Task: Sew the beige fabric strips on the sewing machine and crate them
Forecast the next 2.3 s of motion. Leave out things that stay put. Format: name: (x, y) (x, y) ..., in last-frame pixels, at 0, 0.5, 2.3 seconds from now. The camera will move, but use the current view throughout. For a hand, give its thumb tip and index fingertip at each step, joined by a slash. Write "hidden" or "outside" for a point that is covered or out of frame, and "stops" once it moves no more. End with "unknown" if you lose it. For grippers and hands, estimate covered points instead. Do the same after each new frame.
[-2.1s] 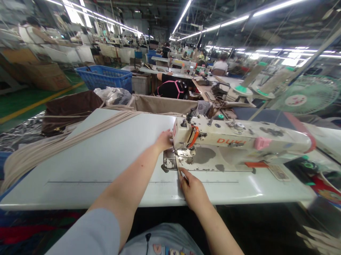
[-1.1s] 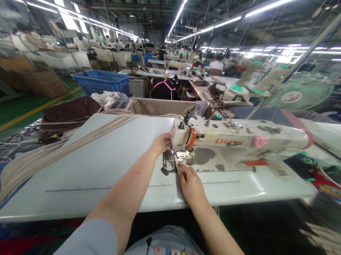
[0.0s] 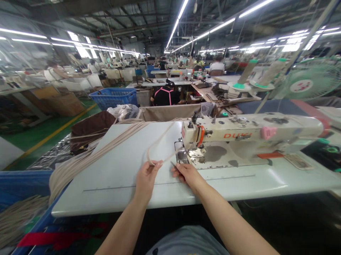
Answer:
beige fabric strip: (155, 145) (147, 149) hidden
beige fabric strip: (190, 160) (190, 160) (183, 152)
left hand: (160, 164)/(159, 163) (148, 169)/(150, 173) (44, 208)/(36, 212)
right hand: (175, 161)/(172, 171) (172, 170)/(175, 172) (191, 174)/(189, 161)

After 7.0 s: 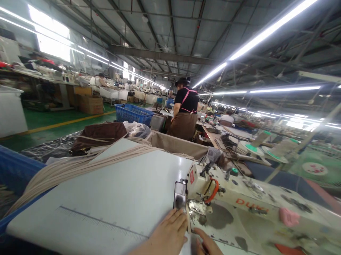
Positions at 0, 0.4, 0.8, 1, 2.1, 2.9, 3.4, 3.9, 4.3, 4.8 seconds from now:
beige fabric strip: (188, 218) (188, 221) (188, 222) (189, 223) (188, 220) (187, 214) (186, 202) (183, 199) hidden hidden
left hand: (189, 238)/(190, 218) (187, 236)/(191, 223) (185, 235)/(191, 224) (184, 235)/(191, 226) (188, 237)/(191, 226) (183, 234)/(188, 222) (182, 221)/(187, 211) (181, 210)/(186, 206) (185, 195)/(188, 196) (182, 200)/(183, 200)

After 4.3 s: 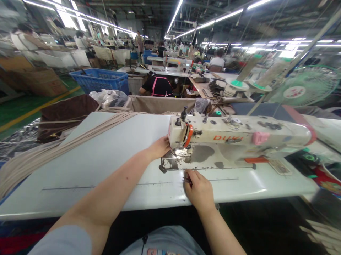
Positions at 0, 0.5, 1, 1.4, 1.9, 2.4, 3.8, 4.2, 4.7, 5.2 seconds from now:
beige fabric strip: hidden hidden hidden (166, 138) (166, 141) (165, 145) (165, 231) (168, 237) (172, 219) (169, 212)
left hand: (172, 146)/(176, 146) (171, 150)/(171, 149) (167, 153)/(170, 154) (167, 155)/(170, 156) unknown
right hand: (191, 179)/(186, 172) (190, 178)/(186, 173) (190, 179)/(186, 173) (190, 179)/(186, 173) (190, 179)/(186, 174) (190, 179)/(186, 172) (178, 180)/(172, 173) stops

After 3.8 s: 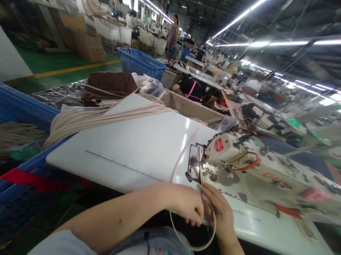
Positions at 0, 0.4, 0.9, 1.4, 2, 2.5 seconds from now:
beige fabric strip: (188, 246) (182, 250) (185, 232) (185, 224) (190, 227) (182, 219)
left hand: (198, 216)/(196, 222) (199, 153)/(198, 149) (202, 149)/(202, 142) (202, 144)/(199, 142) (203, 133)/(196, 134) (206, 137)/(197, 138)

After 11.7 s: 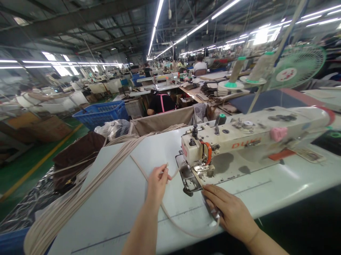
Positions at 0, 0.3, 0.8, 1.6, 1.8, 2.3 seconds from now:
beige fabric strip: (200, 237) (200, 238) (203, 237) (206, 232) (208, 242) (214, 230)
left hand: (168, 168)/(168, 165) (169, 167)/(171, 165) (169, 168)/(171, 165) (170, 170)/(171, 166) (169, 170)/(171, 166) (174, 171)/(170, 169)

